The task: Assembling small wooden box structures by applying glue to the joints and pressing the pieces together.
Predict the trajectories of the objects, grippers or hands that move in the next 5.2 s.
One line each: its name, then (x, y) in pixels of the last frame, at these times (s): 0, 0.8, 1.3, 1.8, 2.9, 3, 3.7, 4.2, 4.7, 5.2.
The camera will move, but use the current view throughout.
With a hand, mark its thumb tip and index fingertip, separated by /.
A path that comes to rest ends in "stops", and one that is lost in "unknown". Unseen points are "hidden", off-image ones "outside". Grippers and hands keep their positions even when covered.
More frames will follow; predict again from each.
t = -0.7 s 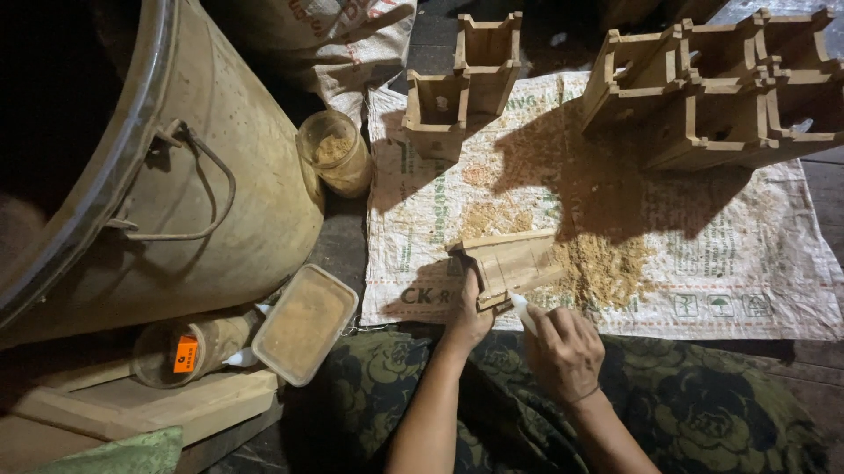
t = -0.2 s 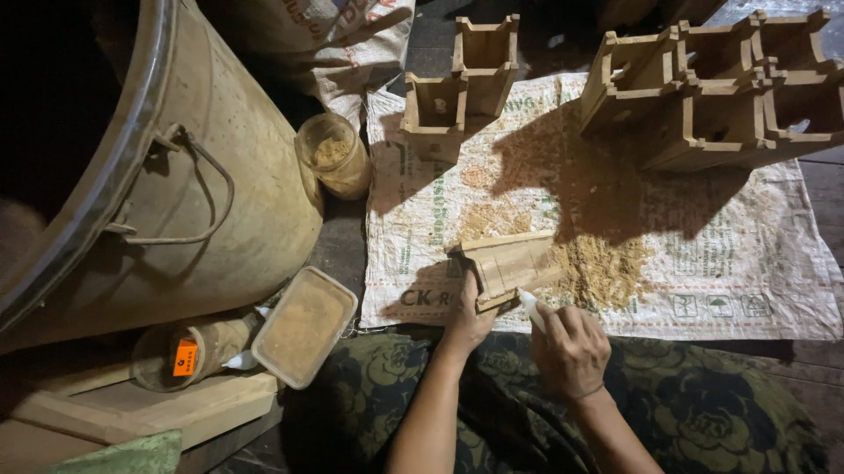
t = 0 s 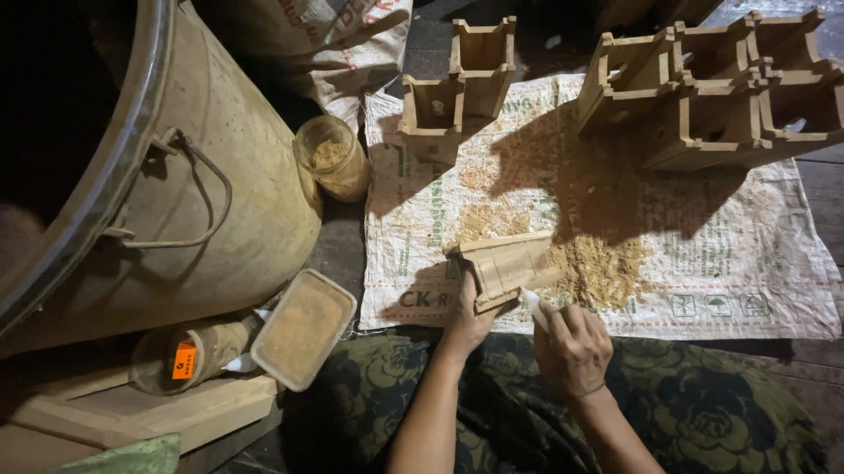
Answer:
small white glue bottle: (535, 309) (554, 303) (563, 300) (556, 305) (582, 298) (591, 300) (571, 311) stops
right hand: (535, 309)/(541, 307) (553, 302)/(560, 298) (570, 304)/(568, 296) (562, 307)/(559, 301) (587, 300)/(587, 295) (593, 304)/(598, 298) (571, 310)/(576, 307) (581, 305)/(586, 302) (584, 308)/(585, 304) (577, 303)/(583, 306)

